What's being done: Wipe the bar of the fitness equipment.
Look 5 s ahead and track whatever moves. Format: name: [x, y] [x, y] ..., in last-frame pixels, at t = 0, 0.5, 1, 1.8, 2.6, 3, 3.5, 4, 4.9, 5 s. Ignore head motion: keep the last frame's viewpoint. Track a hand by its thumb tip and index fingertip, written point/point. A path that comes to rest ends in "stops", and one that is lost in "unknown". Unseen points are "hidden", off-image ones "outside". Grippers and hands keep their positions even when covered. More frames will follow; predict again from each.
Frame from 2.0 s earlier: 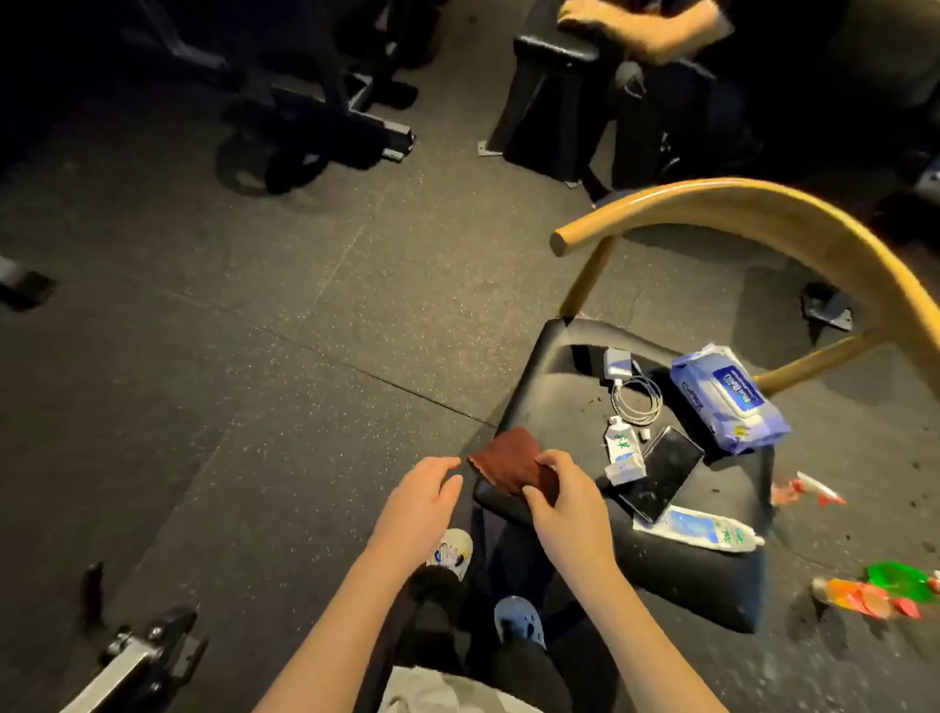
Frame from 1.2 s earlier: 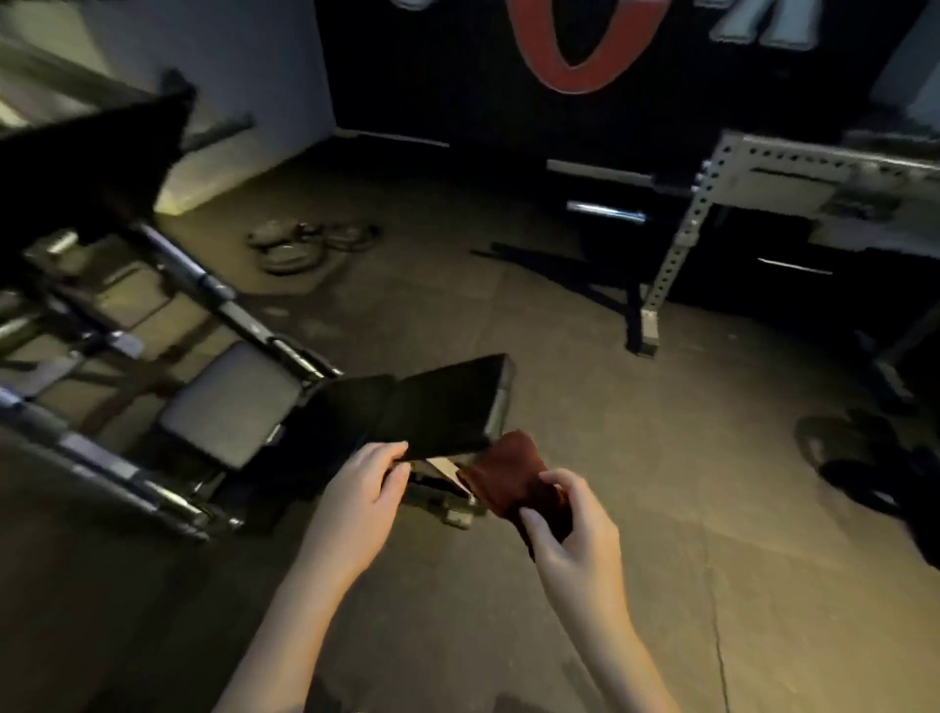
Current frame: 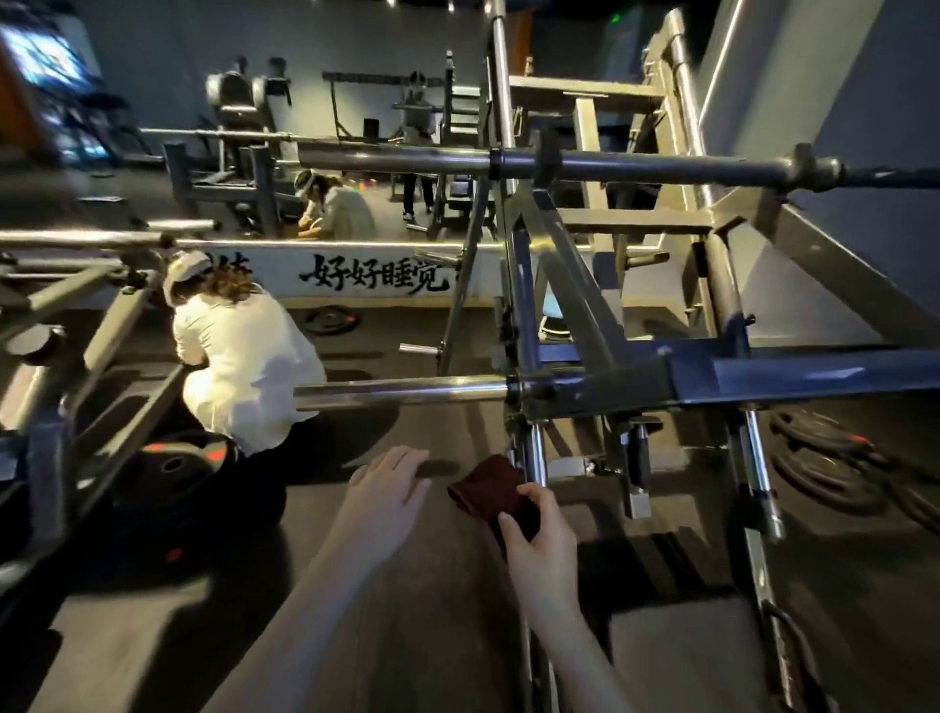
dark red-brown towel: [495, 495] [468, 377] [455, 384] [448, 381] [426, 380] [416, 383] [407, 397] [393, 400] [343, 401] [359, 394]
left hand: [428, 474]/[429, 446] [418, 384]/[417, 361] [415, 381]/[418, 373] [414, 383]/[420, 373] [367, 390]/[365, 374] [368, 390]/[365, 372] [368, 388]/[364, 370] [361, 389]/[361, 368] [308, 408]/[299, 385] [306, 406]/[298, 385]
right hand: [499, 516]/[512, 485] [470, 391]/[482, 374] [446, 410]/[444, 375] [436, 388]/[441, 381] [412, 386]/[418, 383] [411, 381]/[415, 382] [403, 374]/[405, 375] [388, 387]/[393, 380] [336, 393]/[339, 380] [351, 412]/[347, 387]

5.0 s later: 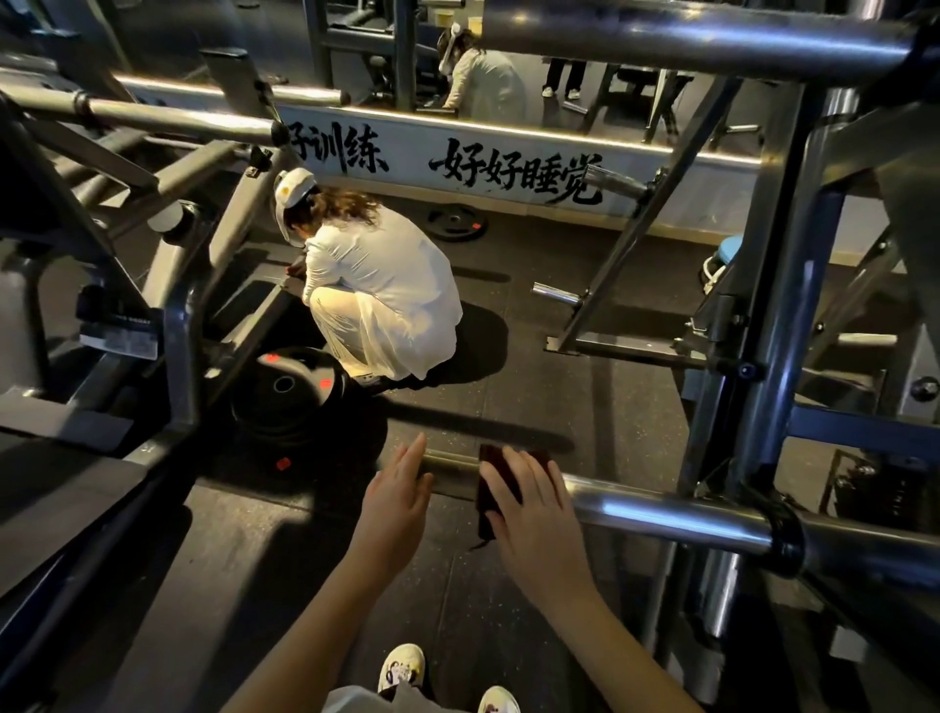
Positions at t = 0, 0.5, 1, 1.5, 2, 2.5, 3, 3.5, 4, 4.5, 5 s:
dark red-brown towel: [508, 482] [513, 480] [533, 474] [556, 477] [530, 473] [589, 483] [653, 512] [733, 529] [720, 533] [715, 536] [738, 538]
left hand: [427, 478]/[419, 433] [421, 474]/[421, 436] [425, 476]/[421, 440] [437, 476]/[418, 428] [435, 472]/[416, 428] [504, 496]/[512, 447] [562, 523]/[565, 482] [585, 521]/[586, 471] [614, 524]/[624, 470] [614, 528]/[629, 473] [634, 511]/[647, 490]
right hand: [492, 511]/[491, 465] [494, 512]/[493, 466] [507, 503]/[515, 466] [526, 490]/[531, 464] [503, 488]/[508, 457] [555, 501]/[560, 470] [624, 531]/[631, 487] [712, 543]/[714, 493] [686, 570]/[711, 521] [684, 554]/[705, 506] [758, 529]/[772, 498]

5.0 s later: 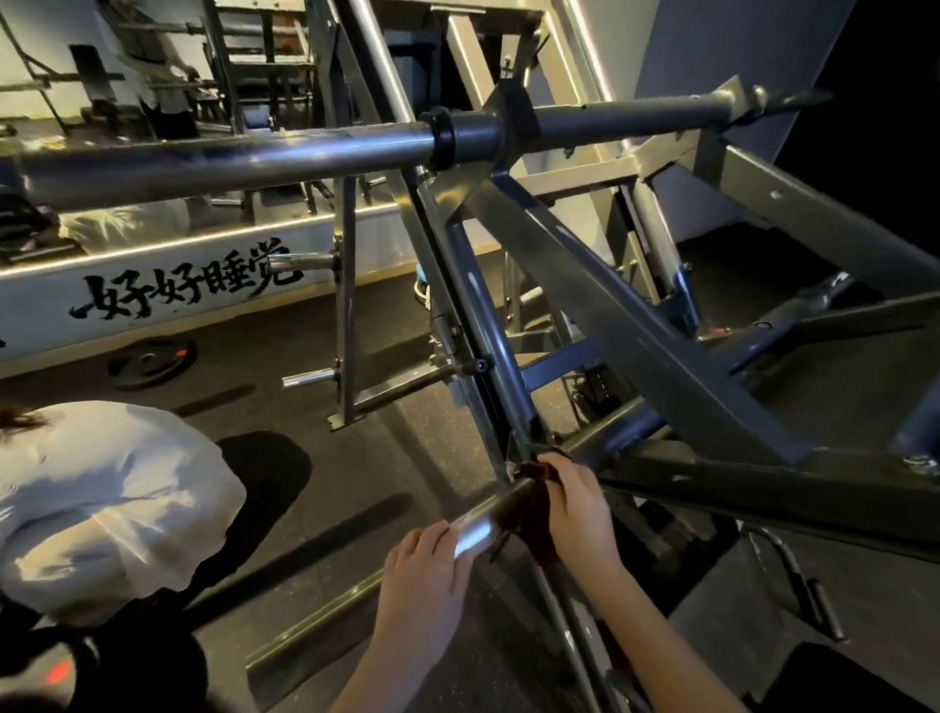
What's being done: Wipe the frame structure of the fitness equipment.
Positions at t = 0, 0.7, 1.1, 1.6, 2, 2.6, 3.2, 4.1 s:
dark red-brown towel: [540, 500] [696, 377] [690, 359] [700, 375] [642, 335] [692, 374] [660, 351] [616, 309]
left hand: [470, 541]/[470, 513] [624, 314]/[615, 273] [616, 310]/[615, 276] [618, 308]/[614, 282] [612, 309]/[610, 283] [610, 309]/[611, 282] [607, 308]/[612, 283] [543, 225]/[535, 198]
right hand: [546, 484]/[540, 456] [682, 378]/[696, 332] [667, 375]/[688, 330] [680, 383]/[694, 341] [635, 336]/[647, 297] [679, 376]/[687, 338] [649, 363]/[670, 319] [604, 314]/[627, 270]

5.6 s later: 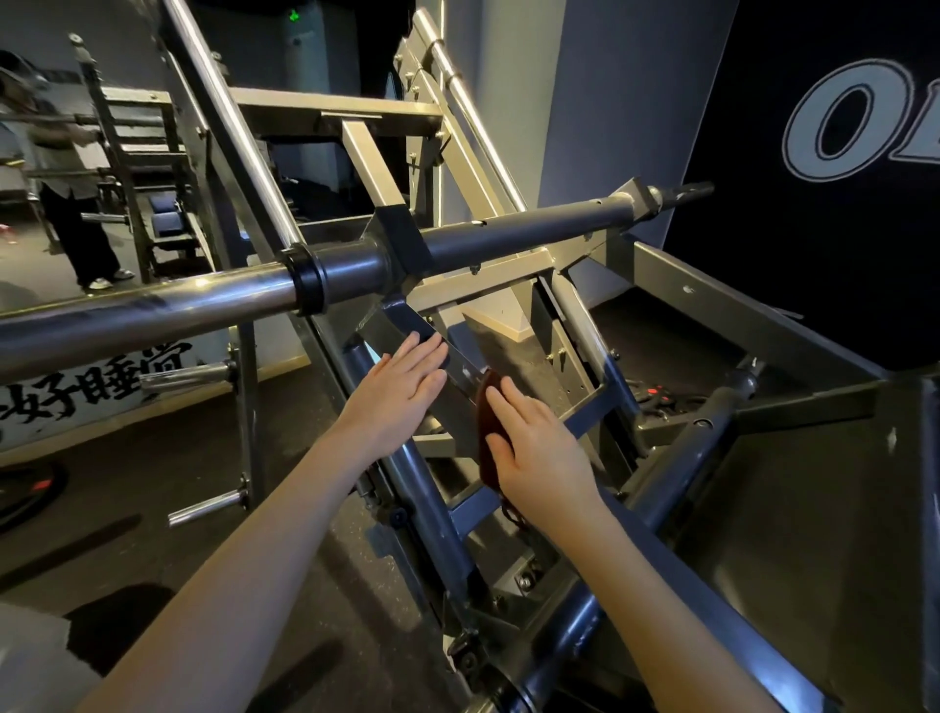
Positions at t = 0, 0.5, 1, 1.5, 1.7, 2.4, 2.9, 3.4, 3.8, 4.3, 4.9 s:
dark red-brown towel: [495, 426] [491, 423] [497, 419] [463, 386] [439, 362] [496, 417] [525, 445] [528, 451] [537, 460] [506, 437] [472, 384]
left hand: [442, 368]/[446, 338] [440, 364]/[447, 336] [442, 363]/[448, 337] [420, 350]/[431, 324] [419, 345]/[430, 323] [425, 343]/[433, 325] [429, 350]/[432, 324] [424, 362]/[430, 327] [431, 352]/[429, 325] stops
right hand: [490, 429]/[490, 376] [484, 423]/[487, 373] [487, 421]/[492, 376] [450, 393]/[467, 343] [429, 373]/[441, 328] [487, 428]/[498, 375] [514, 454]/[537, 399] [513, 462]/[538, 399] [524, 470]/[554, 403] [494, 441]/[503, 385] [453, 396]/[478, 346]

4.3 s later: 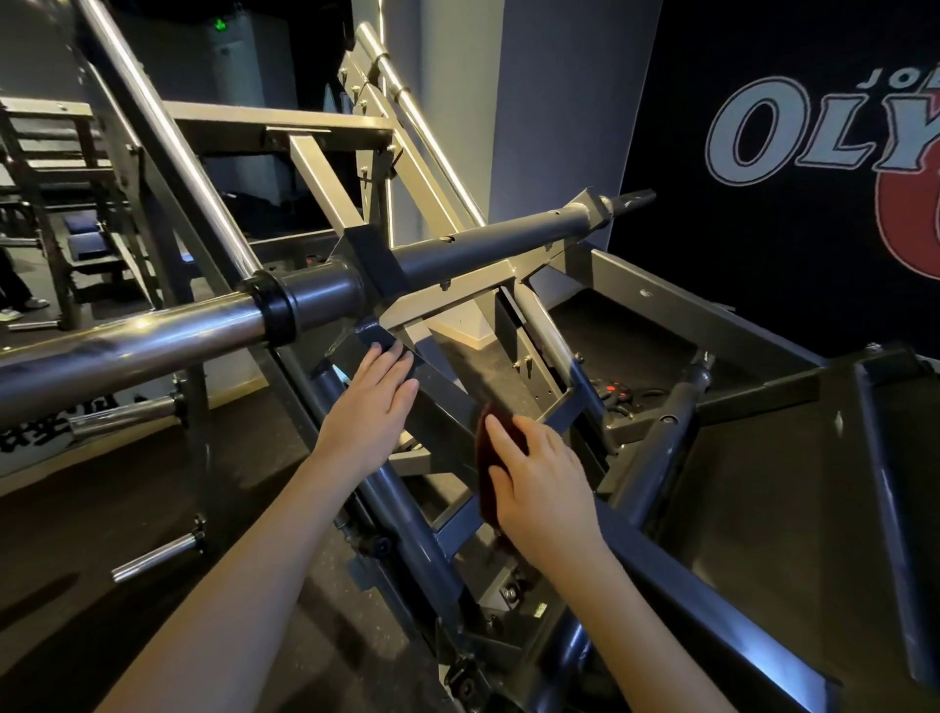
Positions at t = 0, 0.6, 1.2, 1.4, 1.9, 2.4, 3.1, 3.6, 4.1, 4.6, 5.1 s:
dark red-brown towel: [498, 457] [458, 406] [443, 399] [438, 397] [433, 393] [461, 411] [556, 487] [611, 529] [649, 561] [660, 570] [574, 520]
left hand: [405, 379]/[405, 342] [407, 378]/[406, 348] [402, 370]/[406, 344] [402, 373]/[406, 346] [393, 372]/[394, 342] [408, 379]/[395, 340] [473, 435]/[469, 393] [469, 435]/[466, 395] [470, 438]/[467, 399] stops
right hand: [487, 463]/[490, 404] [441, 420]/[461, 365] [446, 414]/[434, 366] [443, 414]/[429, 363] [436, 400]/[421, 355] [456, 426]/[457, 367] [552, 525]/[558, 455] [603, 579]/[619, 509] [645, 603]/[662, 537] [652, 619]/[665, 536] [569, 535]/[568, 471]

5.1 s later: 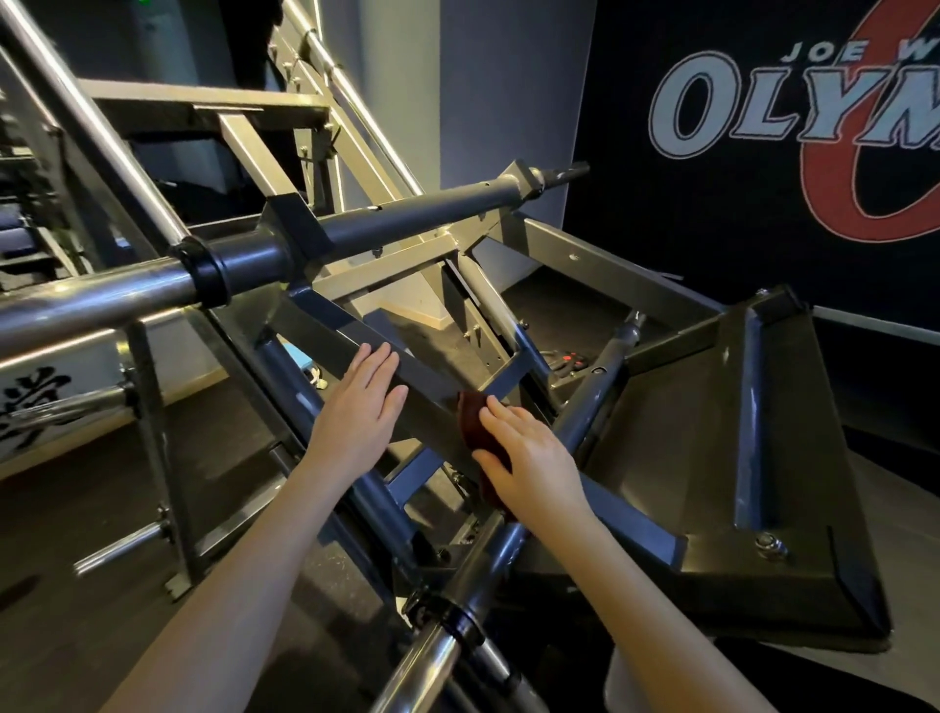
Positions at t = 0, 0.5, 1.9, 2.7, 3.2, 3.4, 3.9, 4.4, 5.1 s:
dark red-brown towel: [483, 437] [447, 413] [437, 402] [358, 370] [342, 354] [387, 383] [374, 373] [382, 378] [409, 402]
left hand: [401, 378]/[391, 342] [399, 377]/[391, 343] [442, 405]/[401, 385] [350, 355]/[313, 353] [343, 342]/[307, 339] [384, 366]/[338, 353] [376, 363]/[331, 354] [384, 368]/[337, 357] [416, 392]/[367, 383]
right hand: [478, 449]/[478, 398] [450, 432]/[445, 372] [466, 397]/[447, 374] [456, 406]/[434, 377] [457, 409]/[434, 376] [460, 411]/[435, 377] [463, 409]/[438, 376] [467, 411]/[439, 380] [486, 424]/[455, 396]

